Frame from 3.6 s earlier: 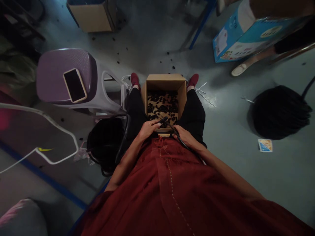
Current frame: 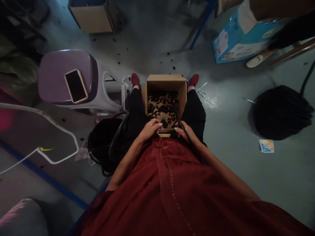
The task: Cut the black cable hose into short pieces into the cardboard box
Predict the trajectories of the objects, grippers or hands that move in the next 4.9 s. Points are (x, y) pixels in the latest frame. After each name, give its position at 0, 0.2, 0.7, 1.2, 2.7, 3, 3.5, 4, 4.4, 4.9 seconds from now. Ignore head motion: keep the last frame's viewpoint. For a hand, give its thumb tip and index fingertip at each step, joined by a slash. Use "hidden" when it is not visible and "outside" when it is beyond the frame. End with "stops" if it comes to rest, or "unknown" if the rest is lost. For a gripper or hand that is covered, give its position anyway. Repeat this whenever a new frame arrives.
black cable hose: (164, 124) (165, 124) (162, 129) (150, 144) (141, 136) (156, 125) (168, 121) (158, 117) (159, 118) (160, 120)
large black-handled scissors: (180, 124) (179, 118) (181, 112) (213, 103) (187, 104) (188, 102) (180, 112) (180, 123) (178, 131) (176, 130)
left hand: (162, 124)/(162, 124) (164, 126)/(162, 127) (154, 133)/(155, 128) (117, 119)/(110, 109) (122, 157)/(122, 156) (149, 133)/(149, 124) (168, 128)/(168, 122) (156, 122)/(158, 119) (158, 124)/(159, 120) (159, 125)/(161, 119)
right hand: (175, 129)/(176, 126) (172, 126)/(173, 119) (172, 120)/(174, 113) (200, 113)/(204, 106) (179, 112)/(183, 107) (179, 112)/(183, 107) (172, 115)/(175, 111) (174, 127)/(175, 123) (175, 136)/(175, 131) (173, 136)/(173, 130)

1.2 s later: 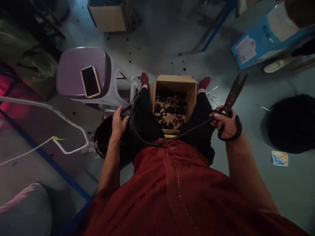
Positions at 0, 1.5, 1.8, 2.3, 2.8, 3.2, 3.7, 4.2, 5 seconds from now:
black cable hose: (157, 143) (149, 135) (165, 125) (177, 122) (167, 117) (168, 118) (170, 120) stops
large black-handled scissors: (228, 107) (199, 106) (201, 104) (191, 114) (189, 125) (187, 133) (185, 132) stops
left hand: (127, 115)/(121, 106) (128, 153)/(128, 152) (157, 132)/(158, 123) (176, 129)/(177, 122) (166, 122)/(167, 119) (167, 124)/(168, 120) (168, 125)/(171, 120) stops
right hand: (214, 116)/(218, 109) (190, 114)/(194, 109) (190, 114)/(194, 109) (183, 116)/(185, 112) (183, 129)/(184, 124) (183, 138)/(183, 132) (181, 137)/(181, 132) stops

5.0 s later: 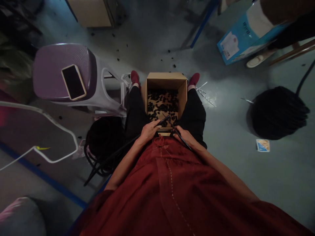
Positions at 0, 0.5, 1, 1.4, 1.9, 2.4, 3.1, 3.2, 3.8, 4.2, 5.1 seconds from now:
black cable hose: (162, 121) (163, 121) (162, 121) (163, 122) (168, 126) (169, 126) (169, 125) (169, 125) (167, 114) (163, 114) (165, 119)
large black-handled scissors: (176, 130) (175, 130) (176, 130) (179, 127) (181, 118) (182, 116) (183, 114) (183, 114) (185, 121) (181, 129) (177, 130)
left hand: (160, 126)/(162, 120) (161, 127)/(163, 121) (160, 126)/(162, 121) (161, 127)/(164, 121) (167, 130)/(170, 124) (165, 130)/(167, 128) (166, 129)/(167, 126) (168, 128)/(167, 127) (164, 120)/(167, 119) (161, 120)/(164, 121) (163, 124)/(165, 121)
right hand: (174, 135)/(173, 131) (175, 135)/(174, 132) (176, 134)/(174, 133) (175, 131)/(176, 130) (173, 124)/(176, 118) (175, 123)/(177, 117) (174, 121)/(178, 116) (174, 121)/(177, 116) (180, 128)/(180, 124) (180, 135)/(178, 130) (174, 137)/(174, 128)

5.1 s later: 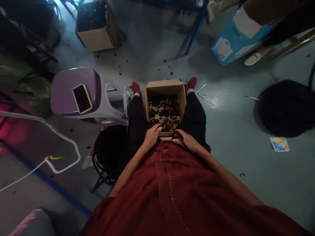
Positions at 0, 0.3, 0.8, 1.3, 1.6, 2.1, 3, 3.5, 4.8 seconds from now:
black cable hose: (163, 123) (164, 124) (164, 125) (165, 128) (166, 128) (165, 128) (162, 131) (164, 126) (164, 127)
left hand: (161, 128)/(163, 126) (162, 129)/(164, 125) (162, 129)/(165, 125) (164, 132)/(167, 130) (164, 132)/(167, 129) (164, 133)/(166, 131) (160, 134)/(161, 138) (161, 132)/(162, 131) (163, 130)/(162, 136)
right hand: (174, 140)/(173, 131) (173, 140)/(172, 132) (173, 140)/(173, 132) (175, 142)/(175, 137) stops

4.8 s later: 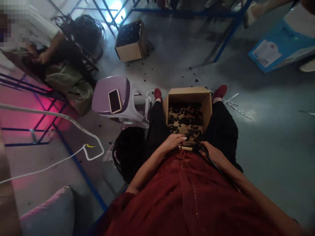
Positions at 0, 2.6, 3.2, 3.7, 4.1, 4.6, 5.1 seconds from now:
black cable hose: (188, 135) (195, 136) (182, 126) (182, 127) (183, 127) (185, 129) (183, 133)
large black-handled scissors: (200, 144) hidden (208, 136) (200, 142) stops
left hand: (187, 138)/(184, 144) (191, 143)/(191, 136) (178, 131)/(180, 129) (178, 132)/(180, 129) (179, 133)/(180, 129) (180, 135)/(182, 131) (180, 139)/(182, 135)

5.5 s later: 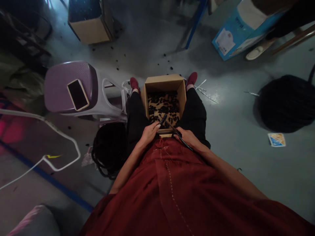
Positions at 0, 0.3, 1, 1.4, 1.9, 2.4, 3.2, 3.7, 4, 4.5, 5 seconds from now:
black cable hose: (162, 122) (164, 124) (161, 124) (163, 124) (170, 127) (164, 122) (161, 121) (161, 122) stops
large black-handled scissors: (175, 130) (175, 131) (176, 131) (179, 122) (188, 112) (185, 115) (176, 130) stops
left hand: (159, 125)/(161, 124) (161, 128)/(163, 126) (158, 127)/(160, 125) (163, 129)/(164, 123) (167, 135)/(169, 130) (163, 128)/(165, 124) (158, 127)/(160, 123) (159, 129)/(161, 124) (160, 129)/(162, 124) stops
right hand: (175, 135)/(175, 133) (173, 136)/(173, 132) (175, 135)/(174, 132) (173, 126)/(174, 122) (179, 117)/(182, 112) (177, 119)/(179, 117) (174, 137)/(174, 130) (174, 136)/(174, 132) (176, 136)/(175, 133) stops

